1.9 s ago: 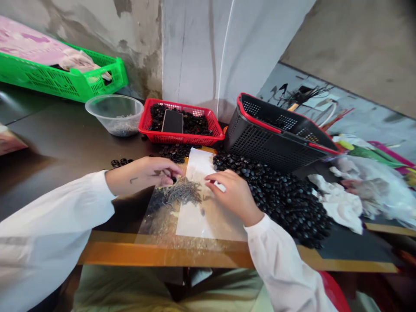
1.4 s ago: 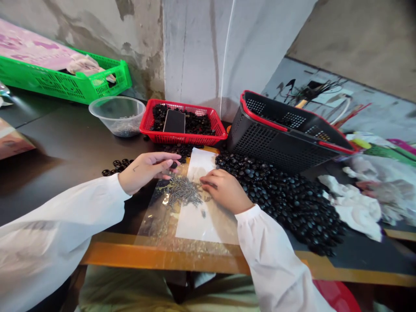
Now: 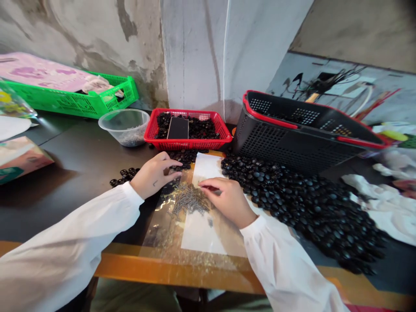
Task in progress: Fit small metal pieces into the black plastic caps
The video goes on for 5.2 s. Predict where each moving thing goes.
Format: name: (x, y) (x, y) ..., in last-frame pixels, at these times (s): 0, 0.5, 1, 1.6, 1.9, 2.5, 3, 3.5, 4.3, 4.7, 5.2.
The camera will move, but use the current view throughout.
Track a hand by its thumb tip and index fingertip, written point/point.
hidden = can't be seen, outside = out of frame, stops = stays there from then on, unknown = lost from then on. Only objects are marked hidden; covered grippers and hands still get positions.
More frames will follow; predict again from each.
black plastic cap: (182, 175) (190, 179) (197, 183) (197, 182) (200, 189) (196, 188) (202, 184) (212, 178) (196, 185) stops
small metal pin: hidden hidden hidden (201, 182) (202, 187) (202, 183) (202, 180) (209, 177) (199, 183) stops
left hand: (182, 172)/(182, 166) (184, 167)/(185, 167) (196, 182)/(199, 179) (198, 186)/(198, 181) (200, 191)/(199, 187) (201, 191)/(201, 189) (198, 186)/(202, 175) (187, 174)/(195, 176) (194, 189)/(196, 181) (196, 190)/(197, 184) (199, 190)/(198, 184)
right hand: (203, 189)/(197, 187) (201, 191)/(199, 190) (195, 195)/(199, 192) (204, 183)/(203, 182) (202, 186)/(201, 185) (201, 189)/(197, 186) (203, 185)/(203, 179) (215, 173)/(210, 178) (200, 191)/(200, 186) stops

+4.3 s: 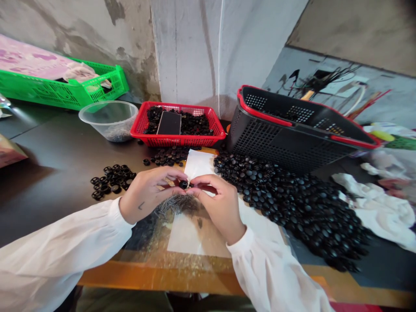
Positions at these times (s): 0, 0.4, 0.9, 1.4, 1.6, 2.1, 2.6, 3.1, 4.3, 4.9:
black plastic cap: (185, 184) (184, 186) (184, 186) (184, 187) (186, 188) (187, 186) (187, 190) (187, 188) (185, 191) (186, 193)
left hand: (183, 188)/(186, 179) (185, 189)/(187, 183) (188, 190)/(187, 182) (189, 191)/(188, 184) (188, 192)/(188, 186) (190, 191)/(188, 183) (189, 193)/(190, 187) (188, 192)/(186, 185) (184, 189)/(191, 184) (187, 196)/(193, 187)
right hand: (189, 190)/(189, 185) (188, 190)/(188, 186) (188, 189)/(191, 184) (187, 189)/(190, 185) (186, 190)/(190, 186) (188, 187)/(192, 183) (189, 191)/(191, 187) (190, 191)/(192, 182) (184, 198)/(182, 178) (187, 198)/(183, 179)

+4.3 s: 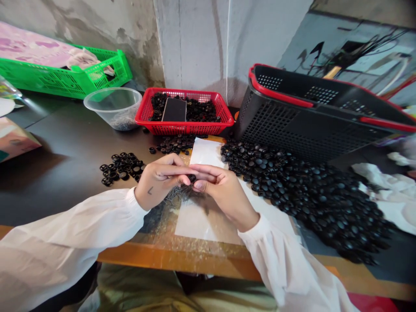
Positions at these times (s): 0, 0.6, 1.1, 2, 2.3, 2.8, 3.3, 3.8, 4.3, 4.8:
left hand: (191, 177)/(197, 171) (194, 183)/(200, 174) (192, 178)/(196, 178) (133, 124)/(149, 122) (155, 153)/(161, 151) (166, 158)/(175, 155) (169, 154)/(171, 155) (176, 164)/(177, 159) (184, 175)/(182, 167) (182, 172)/(182, 166)
right hand: (191, 185)/(189, 165) (194, 186)/(189, 167) (195, 188)/(188, 168) (262, 152)/(247, 144) (273, 147)/(269, 139) (199, 170)/(191, 169) (199, 171)/(197, 171) (201, 167)/(198, 168) (185, 169)/(184, 170) (187, 169)/(182, 171)

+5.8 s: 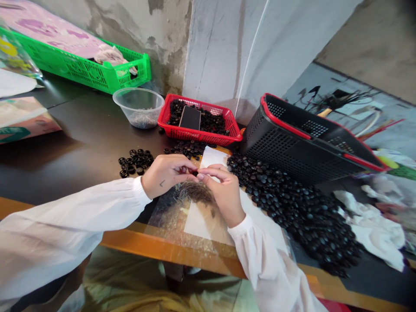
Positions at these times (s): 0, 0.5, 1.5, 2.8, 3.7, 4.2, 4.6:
black plastic cap: (195, 173) (196, 174) (214, 171) (207, 173) (209, 165) (206, 168) (205, 171)
small pile of black plastic caps: (135, 163) (135, 163) (135, 163) (160, 152) (155, 151) stops
left hand: (200, 180)/(197, 172) (201, 181)/(198, 173) (164, 179)/(157, 138) (169, 157)/(169, 150) (206, 166)/(210, 160) (203, 171)/(206, 164) (203, 174)/(206, 167)
right hand: (198, 174)/(198, 171) (200, 173)/(199, 172) (218, 169)/(214, 169) (210, 175)/(210, 171) (210, 170)/(212, 166) (207, 173)/(210, 168) (206, 175)/(209, 169)

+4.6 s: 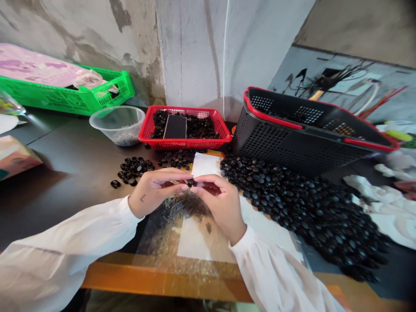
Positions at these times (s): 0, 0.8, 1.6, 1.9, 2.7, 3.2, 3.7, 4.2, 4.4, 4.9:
right hand: (191, 188)/(194, 181) (190, 190)/(195, 188) (191, 190)/(195, 187) (192, 190)/(195, 187) (192, 189)/(195, 185) (192, 190)/(195, 186) (192, 191)/(194, 186) (194, 192)/(194, 189) (194, 191)/(192, 190) (195, 187)/(192, 183)

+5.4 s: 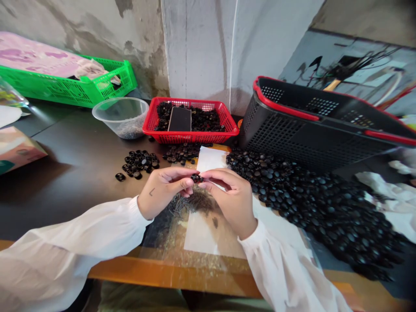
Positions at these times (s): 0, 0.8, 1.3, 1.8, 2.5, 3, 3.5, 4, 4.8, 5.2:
left hand: (197, 180)/(198, 173) (194, 177)/(196, 171) (194, 177)/(196, 170) (196, 180)/(197, 171) (197, 182)/(196, 172) (197, 182)/(196, 172) (198, 184)/(198, 175) (196, 180)/(197, 174) (194, 180)/(203, 175) (203, 191)/(209, 166)
right hand: (202, 182)/(200, 176) (200, 182)/(201, 174) (199, 182)/(200, 174) (199, 184)/(199, 177) (198, 183)/(199, 177) (199, 183)/(199, 176) (198, 185)/(199, 180) (201, 184)/(195, 180) (199, 187)/(192, 162) (202, 187)/(188, 179)

